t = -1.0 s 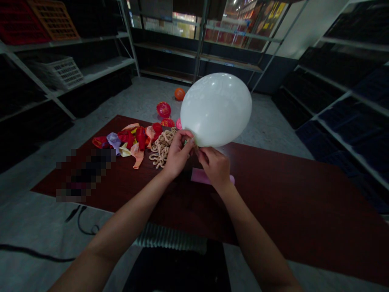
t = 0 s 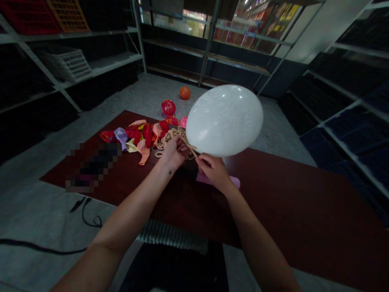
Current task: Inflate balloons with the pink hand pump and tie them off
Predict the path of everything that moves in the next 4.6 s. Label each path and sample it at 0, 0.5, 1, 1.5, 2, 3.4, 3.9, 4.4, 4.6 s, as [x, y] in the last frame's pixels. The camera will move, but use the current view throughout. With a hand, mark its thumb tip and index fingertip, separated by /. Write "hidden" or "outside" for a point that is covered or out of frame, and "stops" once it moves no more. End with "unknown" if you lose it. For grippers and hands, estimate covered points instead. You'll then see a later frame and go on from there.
white balloon: [224, 121] [226, 127] [226, 118] [234, 112] hidden [205, 117] stops
pink hand pump: [205, 178] [205, 178] [205, 178] [205, 178] [205, 178] [216, 169] [216, 165] [208, 169] [208, 169]
peach printed balloon: [143, 152] [143, 152] [143, 152] [143, 152] [143, 152] [192, 144] [202, 149] [201, 152] [201, 154]
tan elastic tie: [191, 148] [200, 148] [194, 151] [195, 148] hidden hidden hidden hidden hidden
left hand: [185, 134]/[176, 140] [200, 135]/[190, 133] [185, 135]/[179, 140] [192, 135]/[184, 134] unknown
right hand: [196, 159]/[200, 170] [204, 152]/[205, 163] [199, 157]/[203, 167] [197, 157]/[197, 165] [202, 154]/[201, 161] [220, 157]/[206, 160] [222, 153]/[209, 152] [212, 157]/[199, 160] [211, 157]/[198, 162]

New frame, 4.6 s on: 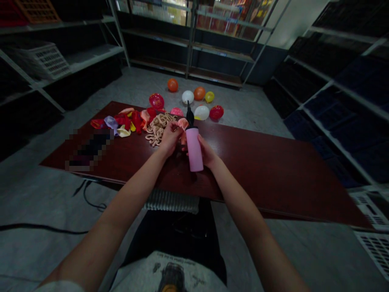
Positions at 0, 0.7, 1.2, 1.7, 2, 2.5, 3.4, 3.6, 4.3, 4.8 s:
pink hand pump: [194, 144] [204, 138] [198, 147] [195, 154] [196, 155] [198, 154] [192, 155] [189, 153] [187, 140] [193, 141]
peach printed balloon: [182, 125] [193, 132] [169, 116] [147, 120] [152, 117] [163, 117] [158, 116] [156, 116] [114, 90] [146, 126]
left hand: [183, 128]/[179, 126] [186, 123]/[191, 141] [165, 118]/[165, 117] [158, 116]/[156, 115] [162, 116]/[160, 114] [172, 117]/[172, 117] [162, 113]/[170, 120] [158, 108]/[163, 122] [135, 94]/[139, 107] [163, 119]/[169, 131]
right hand: [195, 134]/[185, 140] [209, 127]/[195, 129] [198, 134]/[186, 138] [191, 141]/[181, 152] [191, 141]/[181, 151] [194, 139]/[183, 147] [188, 147]/[183, 152] [183, 159]/[180, 148] [189, 149]/[189, 133] [196, 145]/[197, 136]

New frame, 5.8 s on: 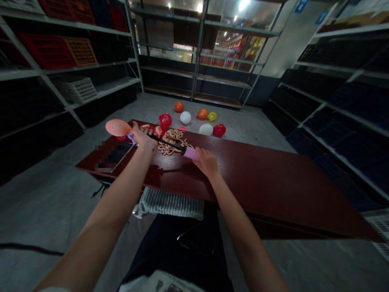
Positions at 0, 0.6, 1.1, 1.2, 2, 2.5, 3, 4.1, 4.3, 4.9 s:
pink hand pump: [190, 152] [197, 153] [186, 151] [187, 150] [204, 149] [195, 153] [189, 153] [201, 153] [195, 154] [191, 151]
peach printed balloon: [119, 128] [157, 132] [148, 132] [144, 130] [138, 137] [148, 137] [150, 134] [143, 136] [149, 135] [150, 135]
left hand: [133, 120]/[142, 132] [169, 129]/[176, 140] [158, 126]/[165, 136] [155, 126]/[162, 136] [150, 131]/[153, 140] [161, 132]/[163, 143] [163, 130]/[165, 141] [158, 132]/[159, 141] [164, 132]/[165, 142] [165, 132]/[165, 141]
right hand: [195, 159]/[195, 149] [198, 158]/[202, 150] [193, 157]/[192, 146] [192, 157]/[192, 146] [213, 153]/[214, 146] [202, 156]/[205, 151] [196, 158]/[199, 154] [207, 158]/[212, 155] [201, 159]/[205, 156] [200, 156]/[202, 153]

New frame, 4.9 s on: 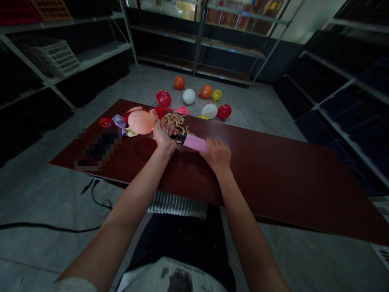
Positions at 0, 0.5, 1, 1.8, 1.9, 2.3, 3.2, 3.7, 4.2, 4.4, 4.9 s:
pink hand pump: [194, 143] [209, 142] [207, 144] [195, 143] [198, 142] [210, 142] [194, 145] [202, 143] [205, 142] [204, 143] [194, 144]
peach printed balloon: [141, 122] [121, 123] [128, 124] [136, 123] [133, 125] [119, 125] [141, 121] [125, 123] [109, 120] [115, 119] [140, 121]
left hand: [160, 118]/[161, 130] [141, 116]/[144, 128] [147, 116]/[150, 130] [159, 118]/[160, 130] [156, 118]/[157, 130] [142, 114]/[145, 129] [164, 118]/[166, 131] [149, 115]/[152, 128] [125, 106]/[140, 125] [137, 108]/[145, 125] [164, 115]/[165, 130]
right hand: [204, 148]/[207, 144] [218, 146]/[221, 139] [213, 148]/[218, 143] [204, 147]/[208, 142] [207, 148]/[211, 141] [219, 146]/[222, 138] [201, 150]/[206, 148] [211, 148]/[214, 140] [213, 147]/[218, 141] [212, 148]/[216, 142] [201, 150]/[206, 146]

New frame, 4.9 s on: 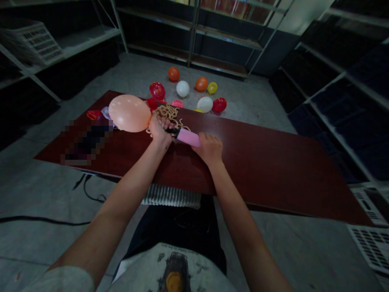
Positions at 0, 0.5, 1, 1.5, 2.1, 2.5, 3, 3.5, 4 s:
pink hand pump: [187, 137] [197, 134] [207, 135] [193, 136] [192, 135] [195, 130] [216, 127] [209, 125] [198, 129]
peach printed balloon: [130, 114] [111, 115] [107, 115] [135, 106] [105, 104] outside [236, 5] [205, 32] outside
left hand: [156, 107]/[158, 123] [140, 110]/[142, 122] [135, 104]/[141, 122] [160, 105]/[164, 124] [138, 99]/[142, 115] [128, 21]/[131, 50] [239, 55]/[229, 77] [217, 77]/[211, 86] [161, 22]/[157, 49]
right hand: [195, 143]/[199, 139] [208, 140]/[210, 131] [216, 139]/[219, 132] [200, 142]/[204, 138] [201, 140]/[205, 135] [193, 140]/[201, 135] [204, 132]/[209, 134] [200, 135]/[207, 133] [193, 139]/[200, 133]

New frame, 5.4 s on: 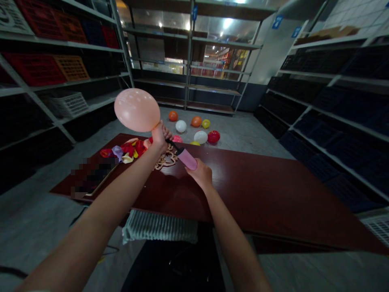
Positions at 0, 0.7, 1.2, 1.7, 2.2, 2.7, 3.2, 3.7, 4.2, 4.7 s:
pink hand pump: [187, 159] [203, 153] [204, 154] [188, 158] [190, 157] [200, 155] [186, 160] [183, 161] [196, 155] [190, 157]
peach printed balloon: [137, 110] [155, 50] [187, 92] [132, 114] [98, 61] [164, 100] [130, 127] [86, 104] [150, 75] [144, 114]
left hand: [164, 115]/[162, 129] [192, 75]/[187, 97] [205, 116]/[201, 127] [156, 122]/[156, 131] [145, 91]/[145, 106] [189, 116]/[187, 132] [161, 132]/[160, 141] [130, 114]/[130, 127] [179, 93]/[178, 110] [171, 125]/[170, 136]
right hand: [186, 168]/[191, 163] [196, 161]/[202, 160] [197, 160]/[204, 159] [195, 164]/[197, 161] [192, 165]/[196, 159] [198, 163]/[203, 159] [193, 166]/[195, 160] [188, 168]/[191, 162] [193, 164]/[199, 160] [194, 165]/[198, 160]

